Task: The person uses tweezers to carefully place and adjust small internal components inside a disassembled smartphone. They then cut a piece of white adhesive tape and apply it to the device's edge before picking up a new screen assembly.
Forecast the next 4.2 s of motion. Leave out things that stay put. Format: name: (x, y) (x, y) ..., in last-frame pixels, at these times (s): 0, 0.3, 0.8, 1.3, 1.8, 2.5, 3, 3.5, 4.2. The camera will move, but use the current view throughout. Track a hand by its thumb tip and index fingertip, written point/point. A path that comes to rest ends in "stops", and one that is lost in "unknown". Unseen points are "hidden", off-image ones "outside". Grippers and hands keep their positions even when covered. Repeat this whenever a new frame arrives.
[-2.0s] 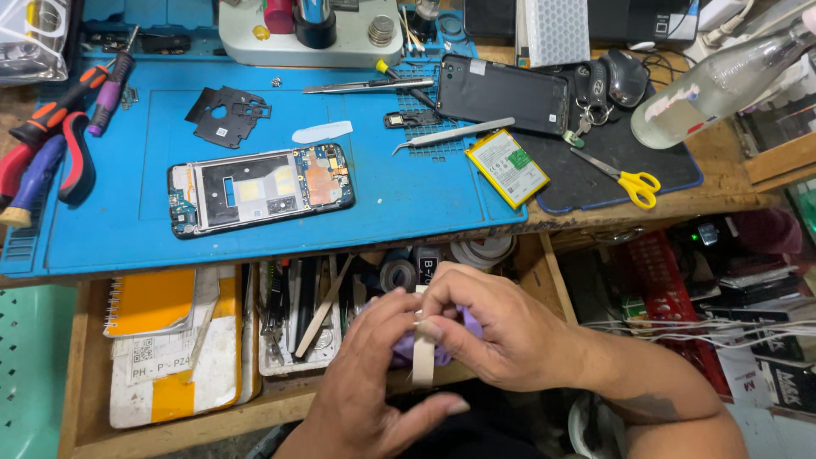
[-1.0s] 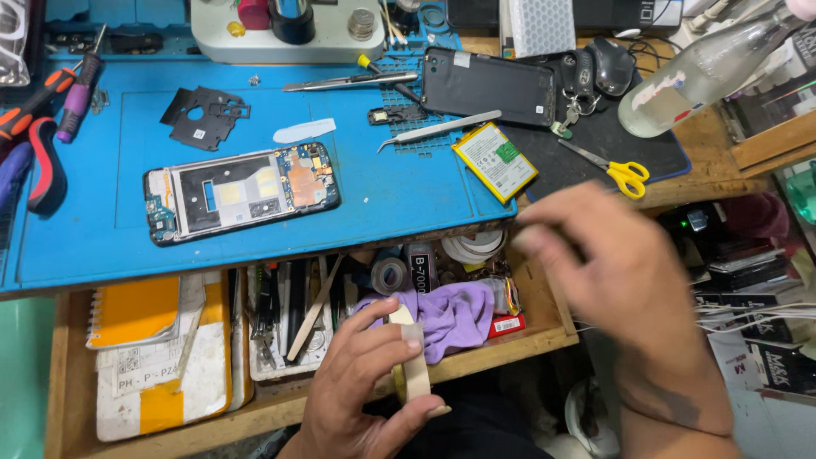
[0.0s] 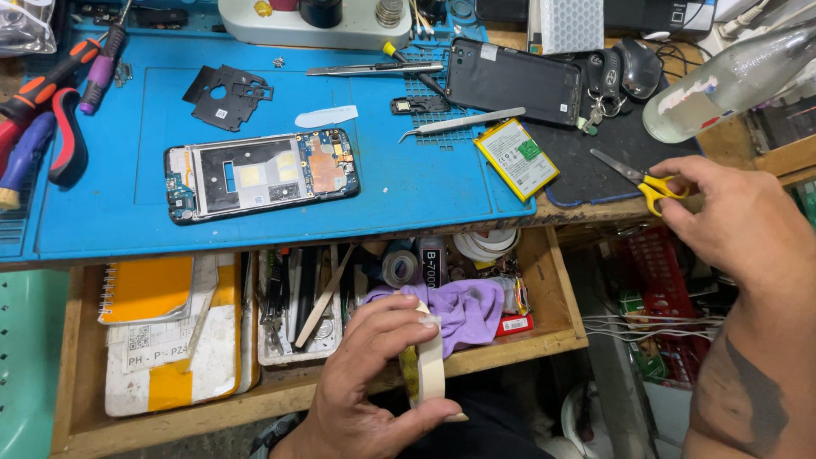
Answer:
roll of white adhesive tape: (425, 361) (424, 362) (425, 359) (426, 362) (424, 361) (418, 370) (404, 400) (445, 410) (488, 245)
yellow-handled scissors: (641, 182) (695, 237) (503, 340) (494, 342) (487, 346) (515, 332) (485, 349) (460, 351) (590, 277)
cut piece of white tape: hidden hidden hidden hidden hidden hidden (392, 339) (409, 294) (406, 217)
left hand: (458, 416)/(432, 330) (458, 418)/(431, 331) (457, 410)/(434, 326) (459, 409)/(441, 335) (458, 406)/(439, 336) (444, 412)/(429, 339) (398, 384)/(355, 332) (413, 357)/(336, 261) (389, 264)/(354, 166)
right hand: (664, 203)/(663, 171) (674, 262)/(672, 218) (545, 377)/(510, 339) (535, 365)/(496, 325) (530, 376)/(504, 334) (559, 349)/(521, 308) (483, 393)/(468, 318) (445, 368)/(447, 326) (531, 277)/(567, 238)

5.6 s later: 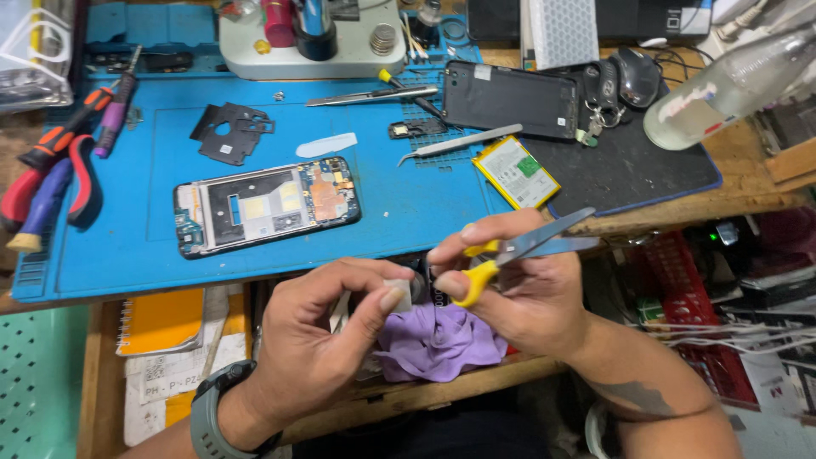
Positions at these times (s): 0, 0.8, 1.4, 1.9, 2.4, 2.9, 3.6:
yellow-handled scissors: (502, 256) (417, 321) (416, 318) (415, 315) stops
cut piece of white tape: (396, 296) (379, 269) (381, 275) (381, 275) stops
left hand: (390, 295)/(394, 290) (358, 276)/(374, 266) (361, 280)/(381, 270) (363, 279)/(381, 268) (361, 277)/(380, 265) stops
right hand: (450, 293)/(466, 239) (424, 378)/(415, 318) (423, 375)/(413, 318) (421, 373)/(413, 319) (417, 367)/(408, 322) (415, 361)/(410, 318) (416, 360)/(410, 319)

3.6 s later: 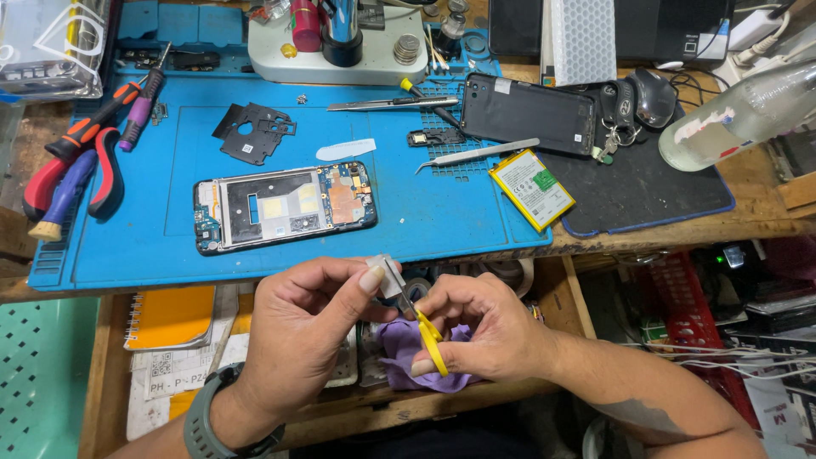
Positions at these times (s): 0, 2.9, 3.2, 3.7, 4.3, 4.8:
yellow-handled scissors: (420, 320) (421, 296) (423, 302) (421, 299) (422, 306) (423, 364)
thin strip of white tape: hidden (400, 249) (395, 281) (392, 279) (390, 284) (326, 194)
right hand: (422, 369)/(417, 327) (425, 344)/(420, 310) (424, 327)/(425, 288) (420, 324)/(423, 285) (421, 333)/(422, 302) (454, 380)/(437, 336)

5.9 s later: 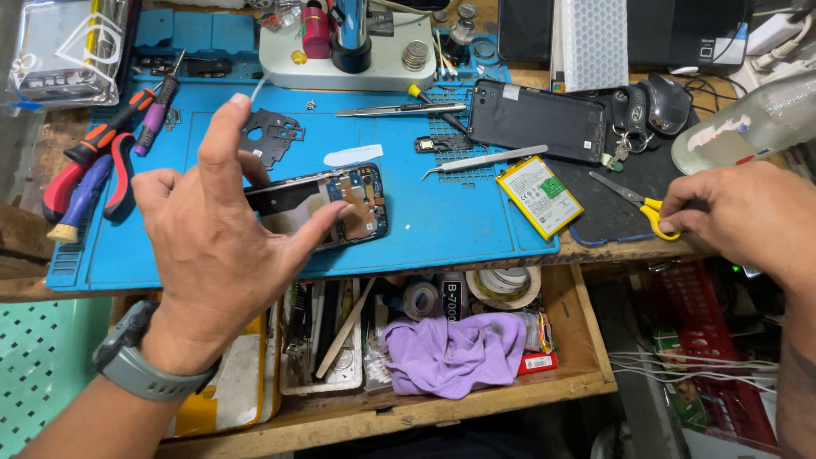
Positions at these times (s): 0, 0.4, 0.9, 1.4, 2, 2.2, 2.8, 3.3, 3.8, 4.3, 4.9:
thin strip of white tape: (258, 89) (298, 176) (320, 221) (327, 223) (336, 226) (336, 228) (343, 225) (355, 224) (360, 236) stops
disassembled smartphone body: (303, 213) (309, 231) (319, 236) (320, 236) (326, 240) stops
curved metal tweezers: (487, 159) (487, 159) (473, 167) (466, 169) (408, 223) (405, 225) (398, 223) (442, 192) (434, 197) stops
left hand: (337, 213)/(231, 103) (348, 233)/(263, 184) (357, 243)/(276, 217) (356, 242)/(278, 214) (365, 246)/(288, 217) (366, 246)/(288, 215) (368, 247)/(289, 215) (369, 246)/(314, 218) (366, 253)/(319, 239) (366, 260)/(321, 238) (364, 256)/(333, 234)
right hand: (661, 225)/(671, 216) (548, 202)/(562, 168) (486, 175)/(494, 165) (480, 187)/(484, 162) (430, 229)/(434, 203) (428, 229)/(433, 204) (422, 232)/(425, 210) (453, 186)/(451, 176) (414, 217)/(451, 176) stops

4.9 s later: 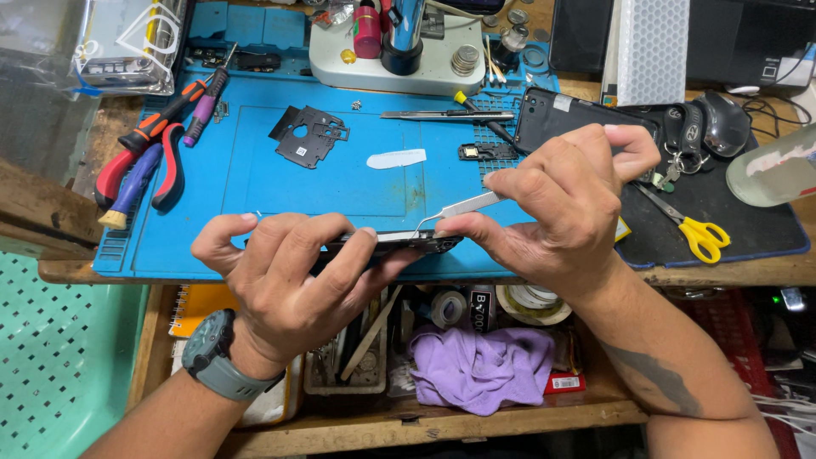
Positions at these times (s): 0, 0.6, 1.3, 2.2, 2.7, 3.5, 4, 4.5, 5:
thin strip of white tape: (396, 236) (394, 235) (395, 237) (399, 239) (400, 239) (401, 240) (406, 241) (409, 241) (410, 247)
curved metal tweezers: (478, 203) (478, 203) (477, 204) (481, 207) (482, 208) (484, 211) (484, 212) (485, 215) (488, 223)
left hand: (397, 261)/(370, 237) (397, 262)/(368, 235) (394, 261)/(368, 238) (397, 259)/(374, 241) (395, 257)/(374, 241) (397, 259)/(375, 240) (393, 260)/(391, 237) (394, 263)/(392, 241) (382, 268)/(401, 248)
right hand: (445, 227)/(495, 190) (443, 225)/(494, 190) (444, 227)/(495, 192) (443, 230)/(504, 199) (447, 230)/(504, 193) (452, 229)/(502, 186) (450, 231)/(502, 186) (450, 234)/(506, 187) (459, 239)/(507, 195)

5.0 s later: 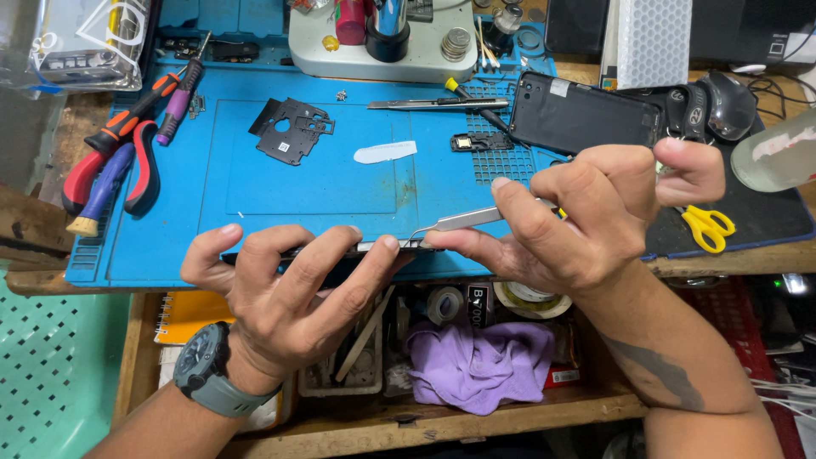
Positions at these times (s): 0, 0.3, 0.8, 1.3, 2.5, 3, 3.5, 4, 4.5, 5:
curved metal tweezers: (482, 217) (490, 230) (470, 299) (467, 306) (496, 299) (490, 310) (513, 244) (488, 236) (493, 233) (487, 236)
left hand: (374, 265)/(392, 246) (367, 268)/(393, 256) (365, 267)/(391, 253) (382, 266)/(367, 258) (383, 263)/(372, 265) (382, 264)/(373, 263) (390, 264)/(385, 263) (394, 264)/(387, 260) (393, 265)/(387, 261) (397, 265)/(380, 256)
right hand: (453, 234)/(502, 188) (455, 246)/(515, 200) (422, 323)/(418, 251) (414, 330)/(422, 251) (435, 351)/(441, 249) (425, 354)/(429, 256) (506, 242)/(496, 228) (488, 243)/(466, 240) (491, 241)/(469, 240) (482, 249)/(458, 245)

